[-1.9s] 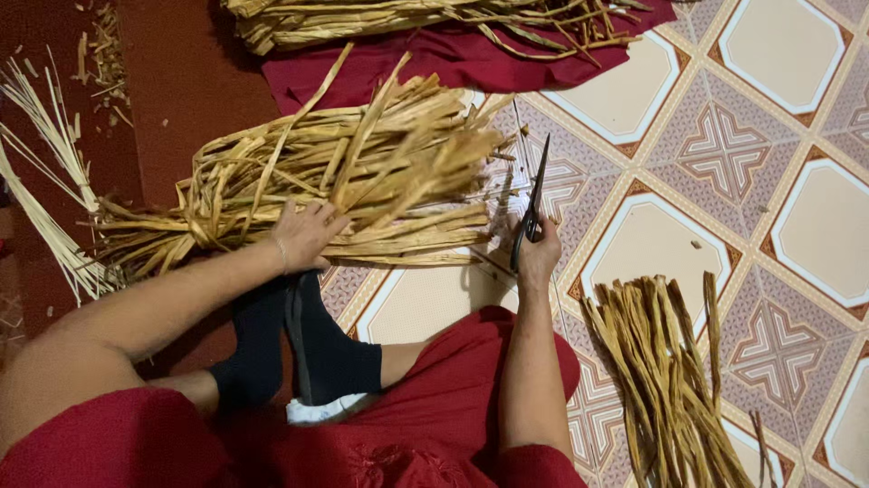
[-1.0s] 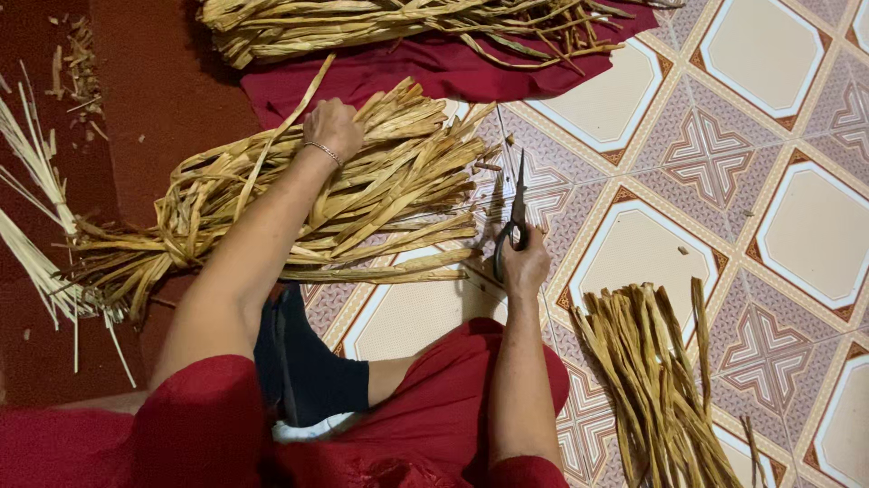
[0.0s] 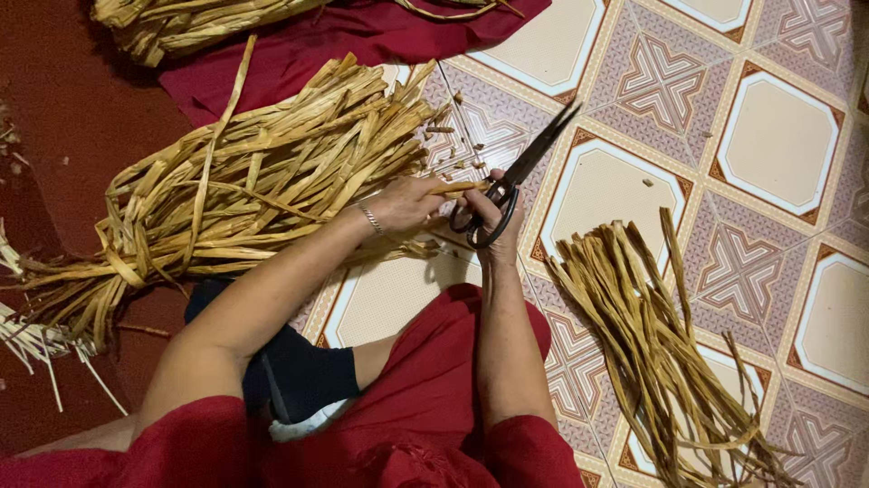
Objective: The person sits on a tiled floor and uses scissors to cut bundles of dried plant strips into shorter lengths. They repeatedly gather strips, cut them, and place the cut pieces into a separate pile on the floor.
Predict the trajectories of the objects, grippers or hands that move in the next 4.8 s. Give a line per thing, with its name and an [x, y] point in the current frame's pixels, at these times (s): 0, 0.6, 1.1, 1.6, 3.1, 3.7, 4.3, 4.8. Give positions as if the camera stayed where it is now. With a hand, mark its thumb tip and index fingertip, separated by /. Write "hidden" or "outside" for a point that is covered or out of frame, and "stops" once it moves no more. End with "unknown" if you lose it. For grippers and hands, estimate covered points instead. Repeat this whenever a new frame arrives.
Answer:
black scissors: [508, 180] [514, 182] [460, 192] [453, 192] [495, 194] [429, 197] [448, 195] [446, 193]
handful of dried strips: [401, 206] [362, 231] [360, 161] [362, 159] [323, 150] [335, 143] [358, 158] [367, 153]
left hand: [442, 199]/[458, 195] [411, 271]/[388, 243] [408, 152]/[405, 143] [408, 159]/[412, 149] [360, 134]/[352, 134] [375, 129]/[375, 128] [403, 156]/[404, 151] [408, 143]/[407, 133]
right hand: [473, 190]/[493, 172] [488, 184]/[503, 177] [468, 193]/[444, 196] [457, 200]/[436, 202] [508, 187]/[472, 197] [429, 207]/[427, 197] [446, 200]/[437, 215] [450, 200]/[429, 202]

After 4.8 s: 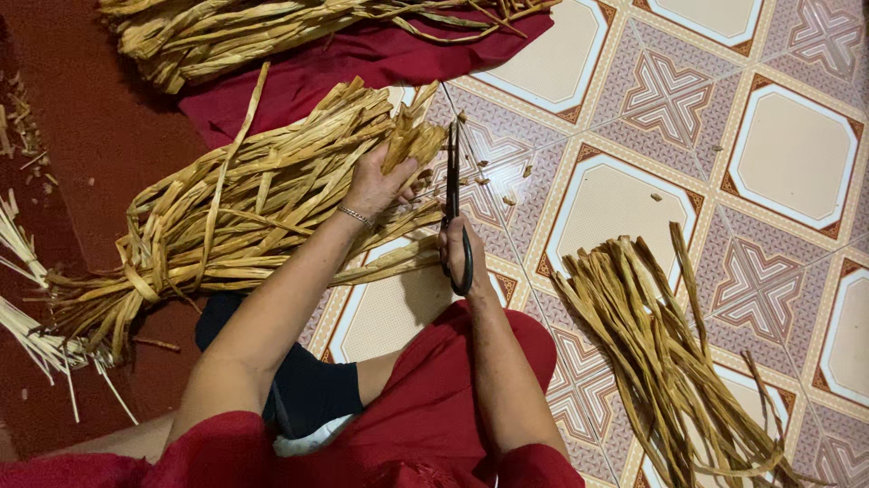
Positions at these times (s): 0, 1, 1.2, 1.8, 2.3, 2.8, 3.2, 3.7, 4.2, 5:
black scissors: [454, 210] [453, 211] [452, 211] [487, 204] [465, 207] [444, 212] [474, 209] [487, 207] [455, 207] [455, 210]
handful of dried strips: [376, 172] [384, 179] [382, 179] [339, 156] [364, 158] [369, 173] [370, 175] [314, 145] [347, 150] [371, 178]
left hand: [416, 161]/[415, 152] [424, 175]/[423, 167] [423, 175]/[418, 169] [379, 146]/[370, 149] [405, 156]/[398, 152] [417, 174]/[411, 161] [411, 160]/[405, 166] [344, 132]/[336, 129] [384, 145]/[370, 141] [413, 182]/[402, 175]
right hand: [457, 218]/[437, 219] [450, 220]/[445, 233] [450, 216]/[442, 236] [497, 202]/[467, 210] [465, 212]/[448, 219] [445, 223]/[434, 224] [482, 209]/[455, 216] [497, 202]/[468, 213] [454, 212]/[444, 230] [459, 213]/[441, 223]

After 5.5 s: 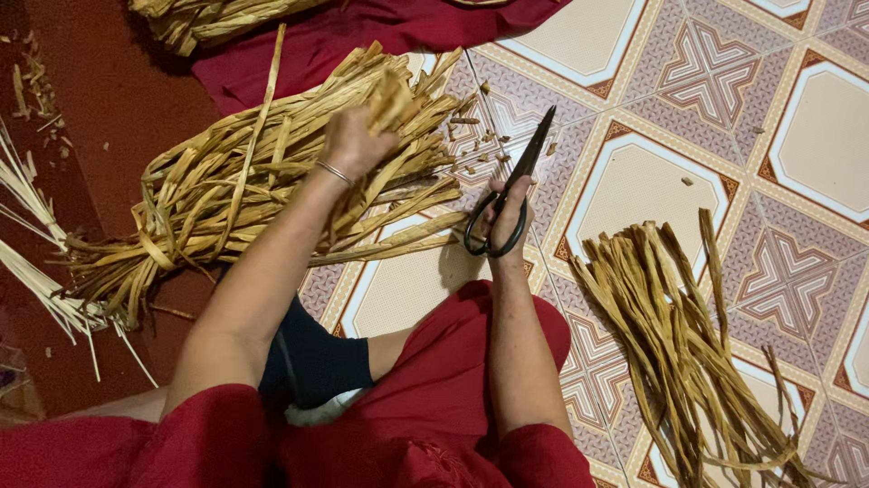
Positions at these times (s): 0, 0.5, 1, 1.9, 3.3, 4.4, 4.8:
black scissors: [513, 186] [507, 184] [463, 183] [461, 186] [462, 188] [463, 190] [536, 199]
handful of dried strips: [360, 138] [375, 164] [377, 135] [393, 149] [393, 151] [396, 157] [385, 178]
left hand: [395, 137]/[385, 125] [392, 179]/[390, 172] [415, 133]/[405, 121] [430, 155]/[419, 155] [426, 152]/[417, 152] [427, 155]/[422, 157] [425, 192]/[409, 160]
right hand: [529, 180]/[489, 186] [517, 180]/[486, 188] [466, 192]/[454, 212] [466, 193]/[451, 205] [487, 186]/[438, 187] [473, 195]/[444, 208] [572, 191]/[519, 189]

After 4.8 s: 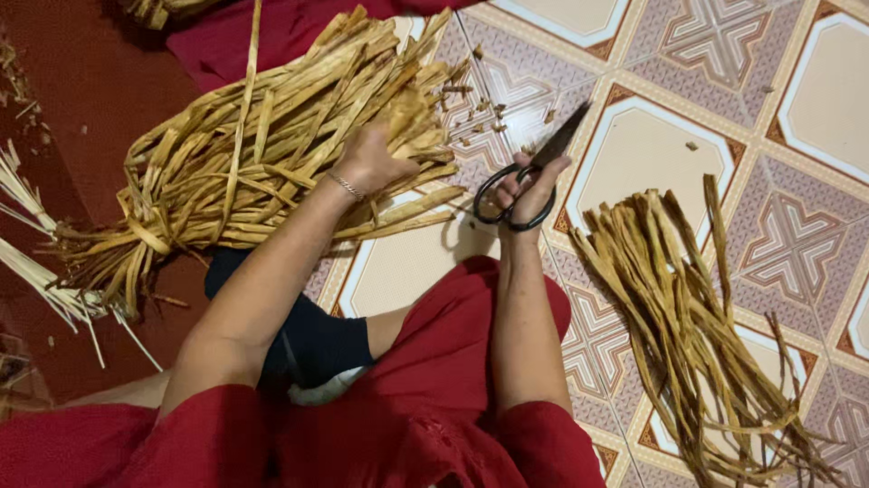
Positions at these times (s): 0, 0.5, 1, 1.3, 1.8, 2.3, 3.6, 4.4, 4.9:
black scissors: [534, 168] [547, 167] [439, 160] [433, 163] [434, 164] [528, 165] [455, 160] [481, 165] [463, 228]
handful of dried strips: [376, 152] [392, 192] [362, 127] [365, 129] [372, 131] [387, 171] [383, 131] [392, 129] [416, 147]
left hand: [418, 166]/[400, 132] [418, 204]/[427, 201] [398, 124]/[394, 119] [401, 124]/[397, 124] [407, 126]/[403, 126] [410, 193]/[404, 185] [419, 139]/[409, 127] [444, 124]/[426, 95] [523, 153]/[504, 102]
right hand: [571, 159]/[516, 159] [577, 161]/[523, 157] [458, 174]/[444, 197] [451, 175]/[443, 190] [449, 176]/[439, 187] [559, 156]/[514, 158] [465, 174]/[456, 185] [472, 175]/[503, 152] [412, 189]/[424, 136]

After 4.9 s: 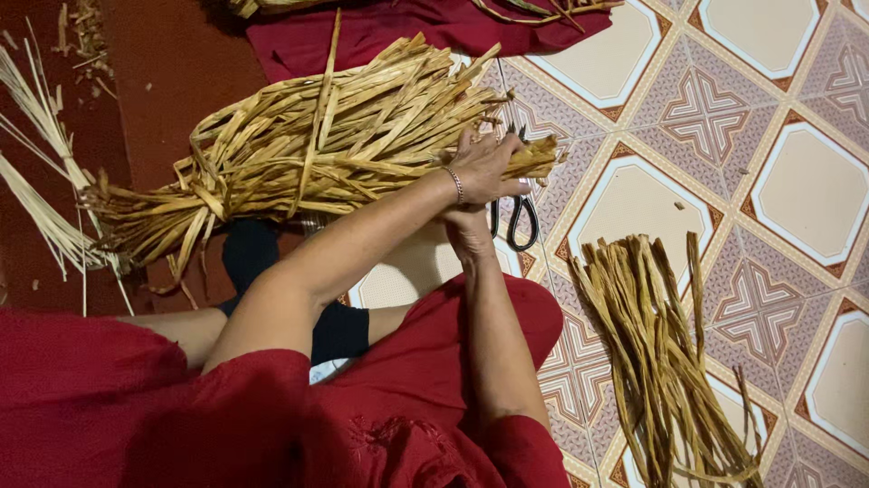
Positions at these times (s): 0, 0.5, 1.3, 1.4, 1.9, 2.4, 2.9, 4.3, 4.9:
tied bundle of dried strips: [315, 146] [331, 107] [341, 111] [343, 109] [347, 115] [347, 99] stops
handful of dried strips: [441, 172] [436, 167] [474, 173] [488, 177] [665, 249] [835, 176] outside [517, 182] [717, 173]
left hand: [536, 194]/[525, 149] [440, 207]/[447, 116] [271, 173]/[272, 122] [273, 176]/[275, 124] [274, 184]/[273, 135] [624, 169]/[650, 130] [648, 130]/[671, 131] [502, 174]/[518, 138] [584, 247]/[610, 209]
right hand: [432, 208]/[449, 165] [480, 147]/[456, 144] [574, 160]/[563, 161] [587, 168]/[574, 166] [865, 256]/[846, 254] outside outside [581, 143]/[569, 127] outside

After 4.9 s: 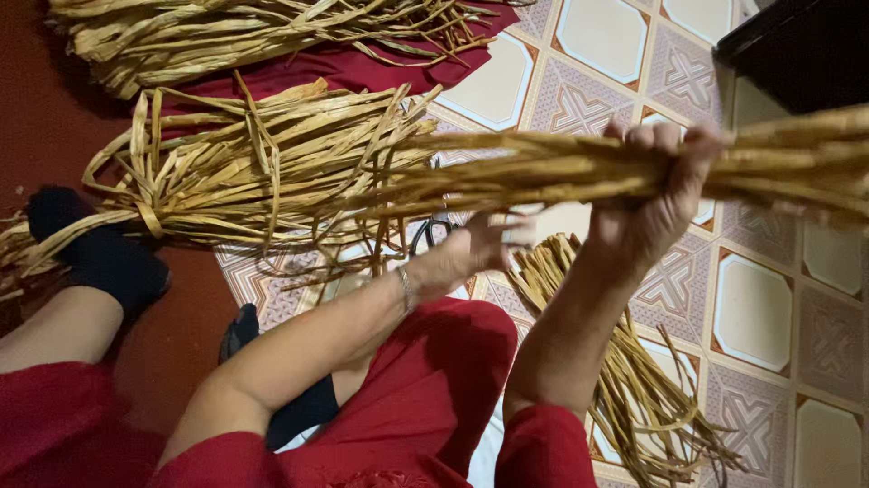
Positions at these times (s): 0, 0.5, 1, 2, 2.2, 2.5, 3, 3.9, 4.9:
black scissors: [432, 230] [432, 230] [432, 230] [432, 230] [432, 230] [432, 230] [432, 230] [434, 218] [408, 216]
handful of dried strips: [591, 169] [487, 181] [287, 150] [242, 190] [273, 230] [264, 247] [253, 242] [230, 224] [218, 228]
left hand: [506, 251]/[520, 214] [426, 38]/[446, 66] outside [309, 166]/[306, 171] [341, 232]/[332, 228] [323, 254]/[305, 241] [350, 243]/[357, 228] [328, 189]/[331, 196] [304, 206]/[305, 204]
right hand: [713, 159]/[697, 146] [605, 268]/[590, 261] [324, 328]/[267, 330] [374, 245]/[373, 248] [385, 224]/[341, 199] [380, 204]/[369, 188] [359, 220]/[356, 191] [428, 235]/[453, 226] [419, 239]/[400, 216]

